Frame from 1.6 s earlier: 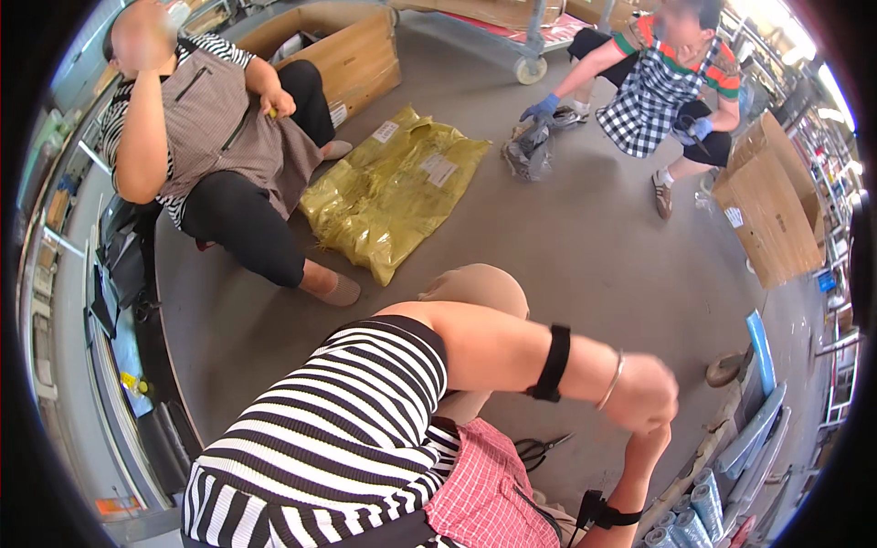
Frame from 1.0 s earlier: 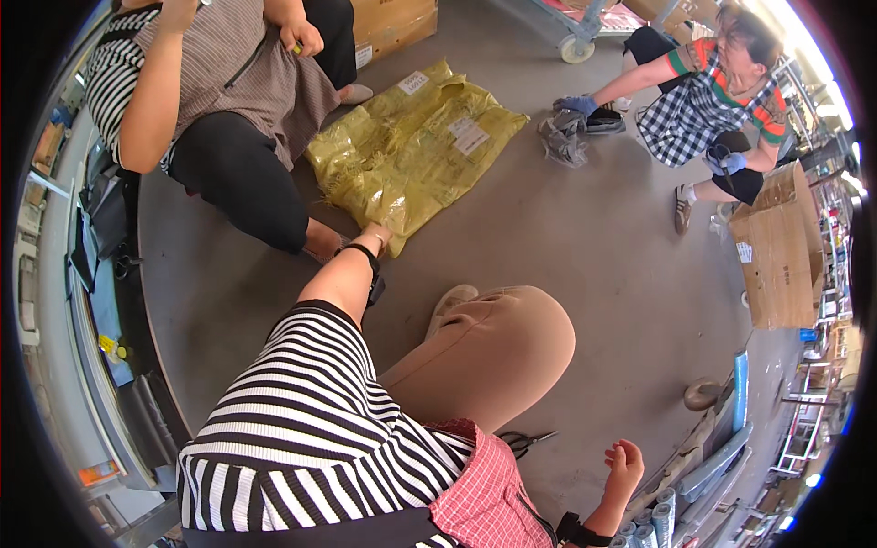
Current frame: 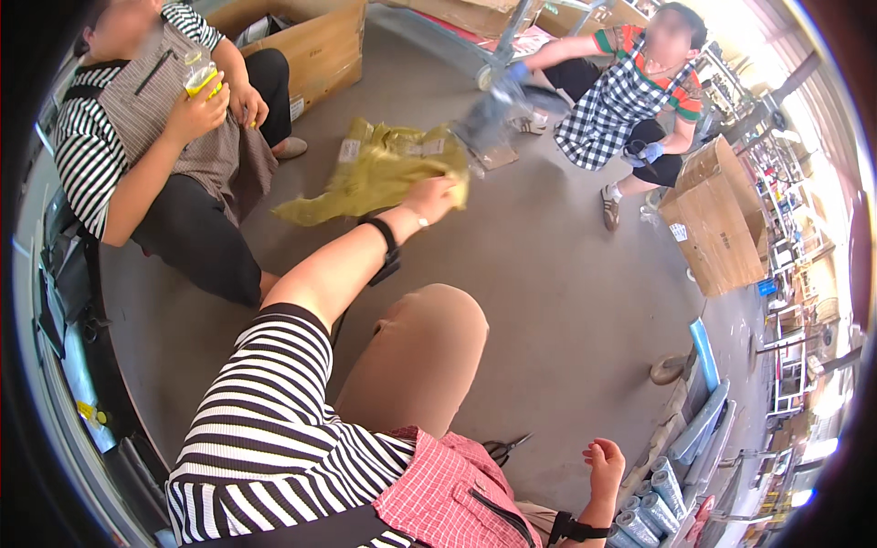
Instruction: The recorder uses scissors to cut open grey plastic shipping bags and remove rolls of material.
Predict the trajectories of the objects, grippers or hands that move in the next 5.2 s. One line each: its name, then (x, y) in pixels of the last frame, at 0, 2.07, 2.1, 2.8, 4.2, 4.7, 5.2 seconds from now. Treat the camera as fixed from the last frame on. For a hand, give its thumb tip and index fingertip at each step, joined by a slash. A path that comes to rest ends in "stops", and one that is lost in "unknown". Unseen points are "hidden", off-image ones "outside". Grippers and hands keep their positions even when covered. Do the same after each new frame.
yellow woven plastic shipping bag: (386, 171) (660, 430) (662, 417) (681, 408) (680, 428) (663, 422) (682, 426)
left hand: (450, 194)/(456, 184) (620, 401)/(632, 383) (621, 388)/(630, 369) (635, 357)/(634, 342) (635, 368)/(620, 367) (604, 428)/(616, 409) (617, 415)/(627, 400)
right hand: (596, 446)/(595, 441) (651, 435)/(651, 416) (648, 432)/(648, 416) (626, 431)/(640, 417) (656, 454)/(661, 442) (610, 427)/(606, 415) (592, 422)/(638, 420)

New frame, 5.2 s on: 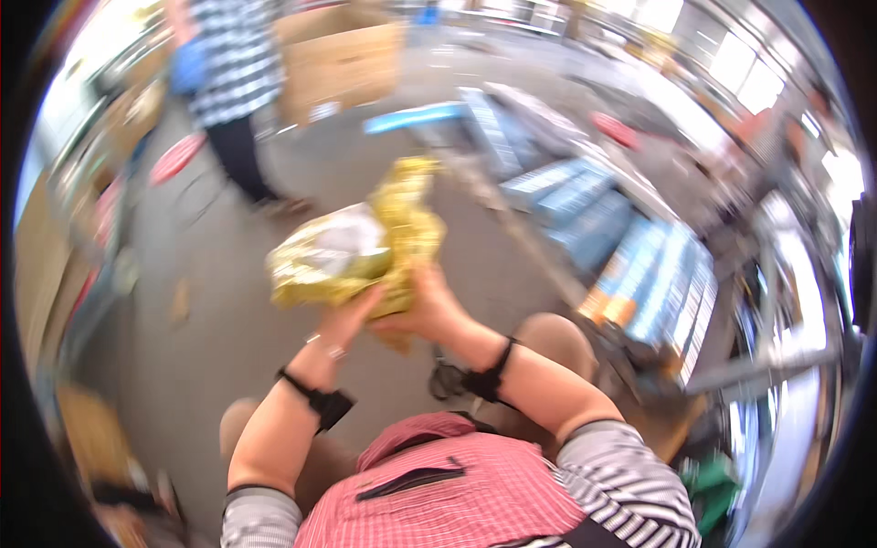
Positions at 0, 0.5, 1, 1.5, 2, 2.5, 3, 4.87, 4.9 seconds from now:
yellow woven plastic shipping bag: (364, 247) (486, 213) (744, 479) (683, 511) (625, 536) (640, 532) (647, 536) hidden hidden
left hand: (380, 289)/(374, 267) (475, 348)/(482, 296) (466, 317)/(455, 324) (411, 320)/(410, 321) (393, 333)/(394, 330) (405, 337)/(406, 331) (402, 348)/(403, 342) (320, 343)/(321, 340) (320, 344)/(319, 343)
right hand: (380, 321)/(402, 257) (543, 236)/(537, 223) (774, 504)/(778, 495) outside outside outside (648, 509)/(665, 486) (430, 151)/(416, 181) (418, 169)/(407, 200)

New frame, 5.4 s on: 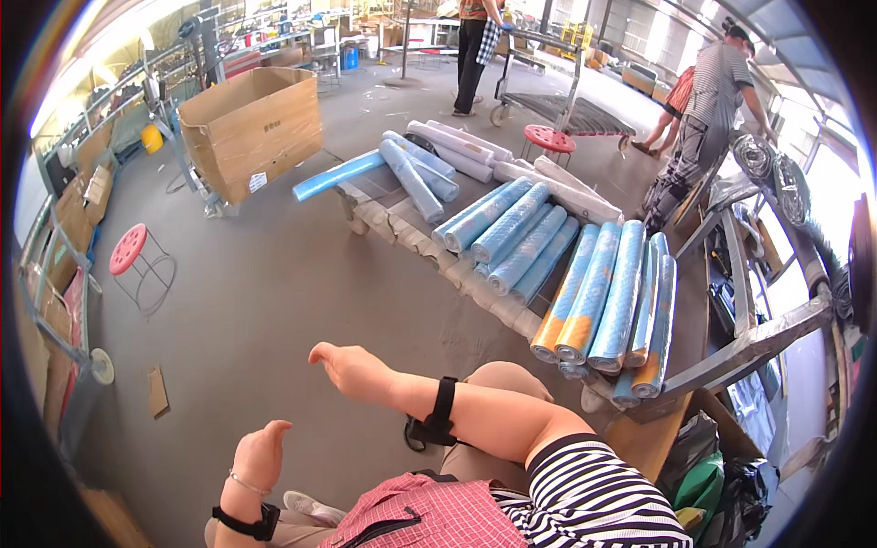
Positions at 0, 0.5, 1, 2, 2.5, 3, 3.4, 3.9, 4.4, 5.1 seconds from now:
left hand: (281, 433)/(286, 432) (320, 456)/(318, 461) (324, 463)/(324, 468) (323, 463)/(328, 462) (328, 467)/(332, 462) (329, 469)/(331, 461) (331, 470)/(333, 462) (332, 471)/(332, 461) stops
right hand: (325, 365)/(328, 375) (349, 412)/(349, 413) (360, 425)/(359, 425) (369, 418)/(360, 416) (370, 416)/(358, 417) (367, 413)/(354, 415) (368, 412)/(357, 415) (370, 416)/(364, 421) (372, 419)/(368, 419) (370, 423)/(363, 420)

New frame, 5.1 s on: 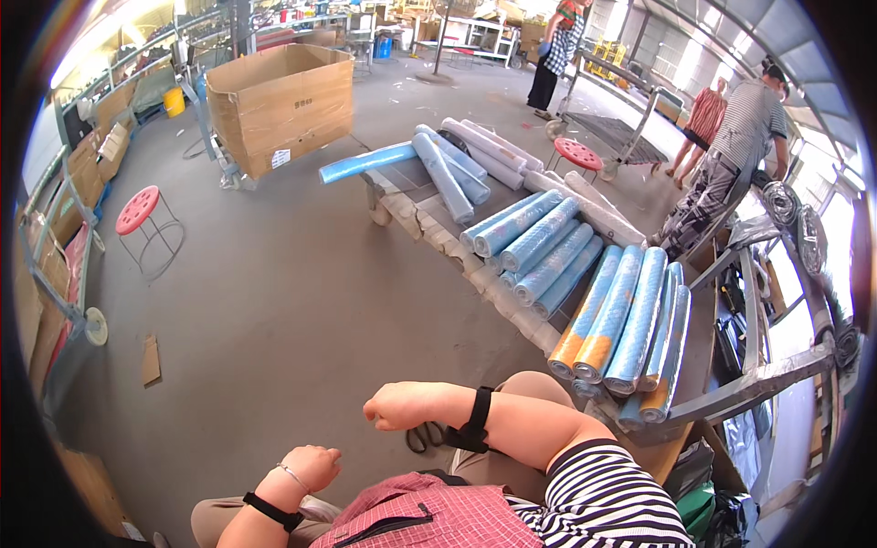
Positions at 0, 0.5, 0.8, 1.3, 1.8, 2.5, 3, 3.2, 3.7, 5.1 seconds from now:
right hand: (384, 424)/(375, 419) (387, 421)/(377, 420) (385, 425)/(375, 418) (387, 423)/(377, 420) (388, 427)/(378, 422) (385, 425)/(377, 418) (388, 425)/(380, 417) (396, 419)/(393, 411) (390, 413)/(378, 406) (396, 416)/(386, 406)

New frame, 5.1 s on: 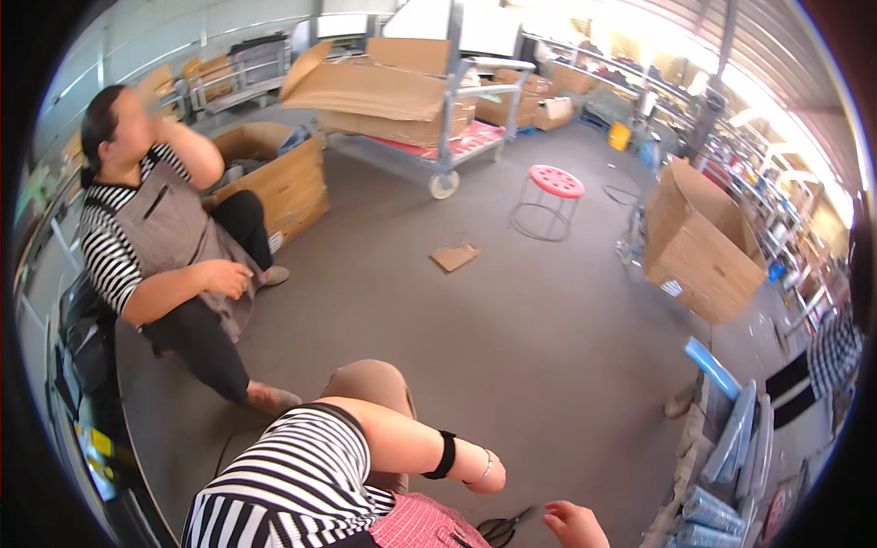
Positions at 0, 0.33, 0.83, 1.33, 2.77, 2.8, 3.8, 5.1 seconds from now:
left hand: (474, 483)/(476, 482) (466, 482)/(465, 479) (476, 474)/(479, 469) (493, 276)/(500, 248) (520, 409)/(527, 408) (520, 412)/(527, 410) (487, 443)/(500, 431) (485, 437)/(488, 439)

